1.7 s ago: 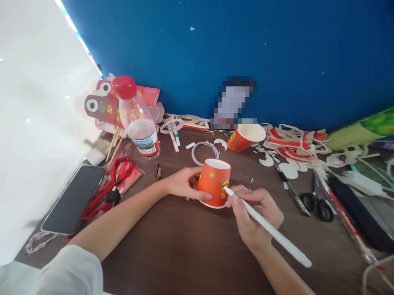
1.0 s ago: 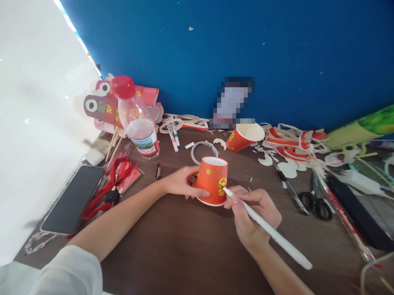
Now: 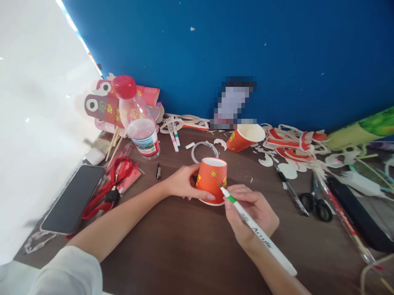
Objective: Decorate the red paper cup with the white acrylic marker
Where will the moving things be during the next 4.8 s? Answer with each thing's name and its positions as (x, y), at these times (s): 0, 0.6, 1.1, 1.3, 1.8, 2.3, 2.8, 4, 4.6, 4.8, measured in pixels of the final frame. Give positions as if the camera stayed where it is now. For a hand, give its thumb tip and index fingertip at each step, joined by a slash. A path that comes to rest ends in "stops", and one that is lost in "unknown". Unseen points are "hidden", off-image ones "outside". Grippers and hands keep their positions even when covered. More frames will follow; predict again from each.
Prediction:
left hand: (215, 201)/(212, 174) (214, 204)/(213, 174) (214, 203)/(213, 174) (214, 202)/(213, 174) (213, 201)/(214, 174) (213, 197)/(211, 175) stops

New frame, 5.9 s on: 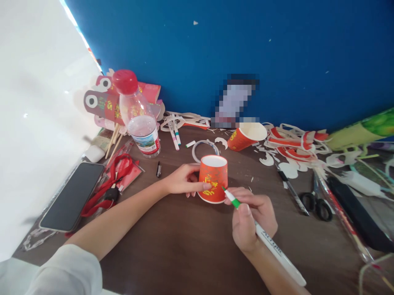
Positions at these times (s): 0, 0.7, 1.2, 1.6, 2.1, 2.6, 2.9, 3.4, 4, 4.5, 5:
white acrylic marker with green tip: (264, 236) (254, 234) (255, 237) (260, 236) (265, 235) (252, 232) (251, 230) (251, 234) (259, 232) (255, 234) (249, 230)
left hand: (214, 189)/(212, 178) (216, 196)/(210, 175) (215, 195)/(210, 174) (215, 195)/(210, 174) (214, 196)/(213, 178) (216, 201)/(212, 173) (217, 202)/(214, 171) (217, 200)/(212, 173) (216, 199)/(214, 171) (217, 197)/(213, 171) (216, 203)/(215, 168)
right hand: (240, 203)/(237, 200) (224, 199)/(228, 199) (224, 201)/(230, 201) (229, 198)/(234, 200) (235, 198)/(239, 197) (223, 198)/(228, 198) (223, 196)/(227, 197) (222, 198)/(226, 201) (231, 195)/(234, 196) (227, 198)/(233, 198) (221, 197)/(224, 197)

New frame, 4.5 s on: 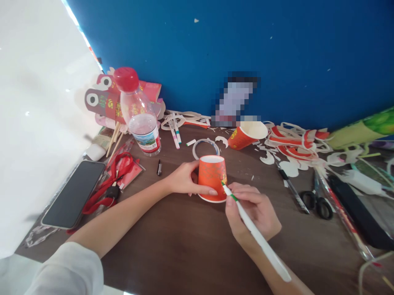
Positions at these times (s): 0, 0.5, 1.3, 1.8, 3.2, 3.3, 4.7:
red paper cup: (212, 178) (212, 179) (212, 179) (215, 179) (217, 165) (214, 163) (217, 173)
white acrylic marker with green tip: (255, 231) (250, 227) (255, 228) (267, 230) (254, 198) (259, 199) (268, 207)
left hand: (218, 195)/(213, 169) (216, 200)/(215, 167) (216, 198)/(215, 168) (214, 190)/(214, 174) (210, 188)/(209, 148) (211, 185)/(203, 143) (206, 187)/(215, 155)
right hand: (228, 195)/(233, 195) (221, 195)/(225, 194) (226, 193)/(231, 195) (263, 211)/(243, 192) (221, 188)/(241, 171) (233, 186)/(243, 171) (233, 184)/(238, 193)

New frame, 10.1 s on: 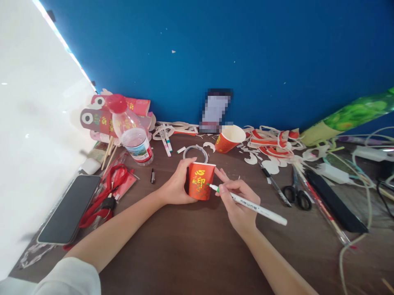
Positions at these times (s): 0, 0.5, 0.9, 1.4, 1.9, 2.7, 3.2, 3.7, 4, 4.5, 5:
white acrylic marker with green tip: (247, 204) (248, 204) (250, 205) (254, 199) (249, 204) (256, 206) (260, 197) (250, 203) (246, 205) (245, 205) (253, 207)
right hand: (220, 184)/(223, 192) (221, 184)/(224, 192) (222, 184)/(227, 193) (229, 181)/(229, 187) (221, 184)/(224, 192) (227, 183)/(231, 193) (236, 179)/(236, 187) (220, 186)/(223, 195) (216, 188)/(219, 195) (216, 187)/(220, 195) (223, 187)/(227, 198)

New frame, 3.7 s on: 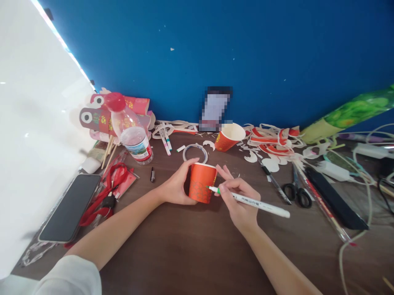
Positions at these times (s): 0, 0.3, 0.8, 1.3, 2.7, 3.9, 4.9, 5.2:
red paper cup: (203, 183) (202, 183) (202, 183) (203, 184) (204, 185) (200, 175) stops
white acrylic marker with green tip: (249, 201) (246, 203) (245, 203) (252, 205) (259, 201) (244, 194) (240, 198) (245, 197)
left hand: (200, 204)/(199, 159) (200, 203)/(200, 160) (200, 203)/(200, 162) (200, 205)/(200, 162) (201, 208)/(202, 164) (199, 192)/(192, 151) (202, 196)/(192, 154) (202, 196)/(192, 155)
right hand: (220, 184)/(223, 193) (216, 186)/(219, 193) (216, 185)/(219, 193) (222, 184)/(226, 195) (227, 184)/(231, 196) (221, 183)/(222, 183) (215, 183)/(216, 187) (218, 183)/(222, 189)

